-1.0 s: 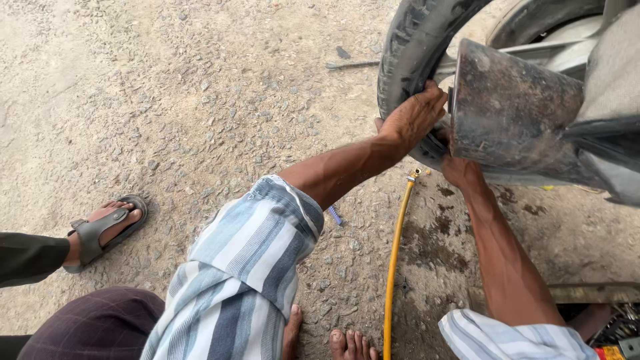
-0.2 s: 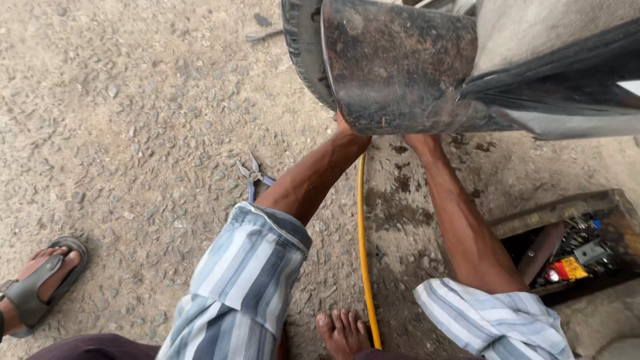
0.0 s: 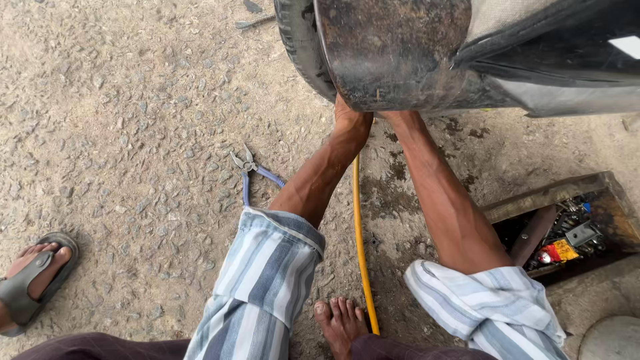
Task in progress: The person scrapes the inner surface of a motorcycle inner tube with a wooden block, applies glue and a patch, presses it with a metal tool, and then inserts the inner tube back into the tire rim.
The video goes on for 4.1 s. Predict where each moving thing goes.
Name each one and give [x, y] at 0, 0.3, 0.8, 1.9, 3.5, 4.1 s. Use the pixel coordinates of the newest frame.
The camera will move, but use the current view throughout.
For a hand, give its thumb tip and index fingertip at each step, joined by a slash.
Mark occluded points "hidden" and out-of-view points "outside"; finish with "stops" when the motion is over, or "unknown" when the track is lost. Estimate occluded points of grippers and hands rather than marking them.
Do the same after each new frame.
black motorcycle tire: [301, 42] [310, 39] [295, 14] [325, 21] [343, 52] [329, 51]
left hand: [359, 102]/[360, 91] [364, 94]/[366, 79] [366, 87]/[367, 78] [274, 51]/[284, 48] [309, 2]/outside [304, 57]/[298, 41]
right hand: [374, 70]/[370, 49] [372, 71]/[370, 52] [363, 54]/[362, 36] [546, 68]/[558, 60] [498, 57]/[485, 53] [499, 62]/[494, 58]

